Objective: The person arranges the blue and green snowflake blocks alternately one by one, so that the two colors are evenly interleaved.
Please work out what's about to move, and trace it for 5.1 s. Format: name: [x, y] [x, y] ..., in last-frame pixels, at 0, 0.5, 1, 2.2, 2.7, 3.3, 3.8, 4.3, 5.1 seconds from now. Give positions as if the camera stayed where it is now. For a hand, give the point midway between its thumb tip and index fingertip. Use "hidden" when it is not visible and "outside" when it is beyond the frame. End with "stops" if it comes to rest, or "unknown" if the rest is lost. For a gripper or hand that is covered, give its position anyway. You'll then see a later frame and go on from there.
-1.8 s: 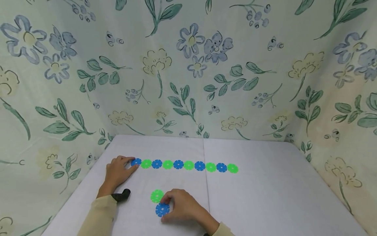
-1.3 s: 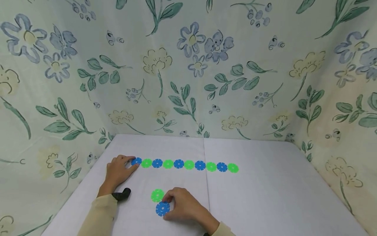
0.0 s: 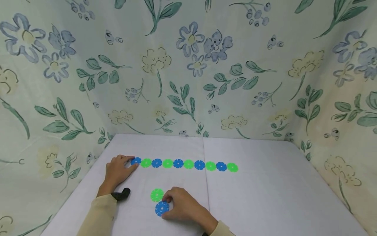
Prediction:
blue snowflake block: [162, 208] [162, 210] [161, 210] [161, 211] [161, 212] [160, 211] [165, 194] [175, 175] [204, 157]
right hand: [164, 212] [164, 212] [164, 212] [164, 213] [164, 215] [164, 209] [170, 192] [182, 175] [212, 157]

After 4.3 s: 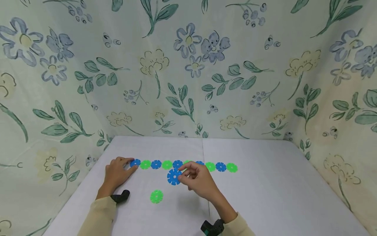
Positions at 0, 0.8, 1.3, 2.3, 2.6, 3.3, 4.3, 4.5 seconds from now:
blue snowflake block: [174, 176] [203, 157] [225, 149] [248, 152] [247, 156] [245, 163] [243, 167] [243, 167]
right hand: [181, 175] [211, 157] [234, 149] [257, 152] [256, 156] [253, 163] [253, 168] [253, 169]

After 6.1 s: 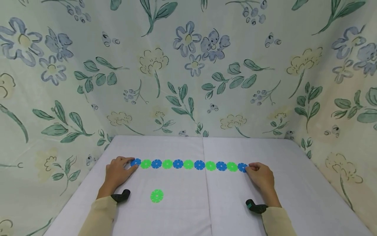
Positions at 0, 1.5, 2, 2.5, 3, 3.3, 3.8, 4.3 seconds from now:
right hand: [253, 168] [236, 156] [220, 146] [197, 144] [175, 154] [168, 161] [159, 174] [159, 185]

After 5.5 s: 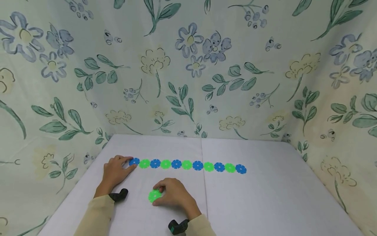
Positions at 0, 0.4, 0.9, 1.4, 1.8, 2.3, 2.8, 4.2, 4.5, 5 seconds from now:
green snowflake block: [155, 196] [155, 196] [155, 196] [155, 196] [155, 197] [154, 198] [152, 193] [200, 158] [218, 154] [236, 152]
right hand: [155, 198] [155, 198] [155, 198] [155, 199] [154, 199] [153, 200] [152, 195] [200, 159] [219, 155] [239, 153]

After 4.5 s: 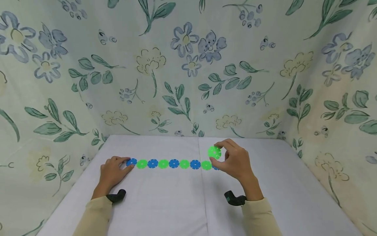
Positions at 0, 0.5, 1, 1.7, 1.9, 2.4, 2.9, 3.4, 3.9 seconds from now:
green snowflake block: [214, 153] [233, 150] [245, 152] [251, 154] [251, 157] [250, 162] [249, 165] stops
right hand: [216, 154] [236, 151] [248, 151] [256, 153] [255, 157] [254, 162] [254, 166] stops

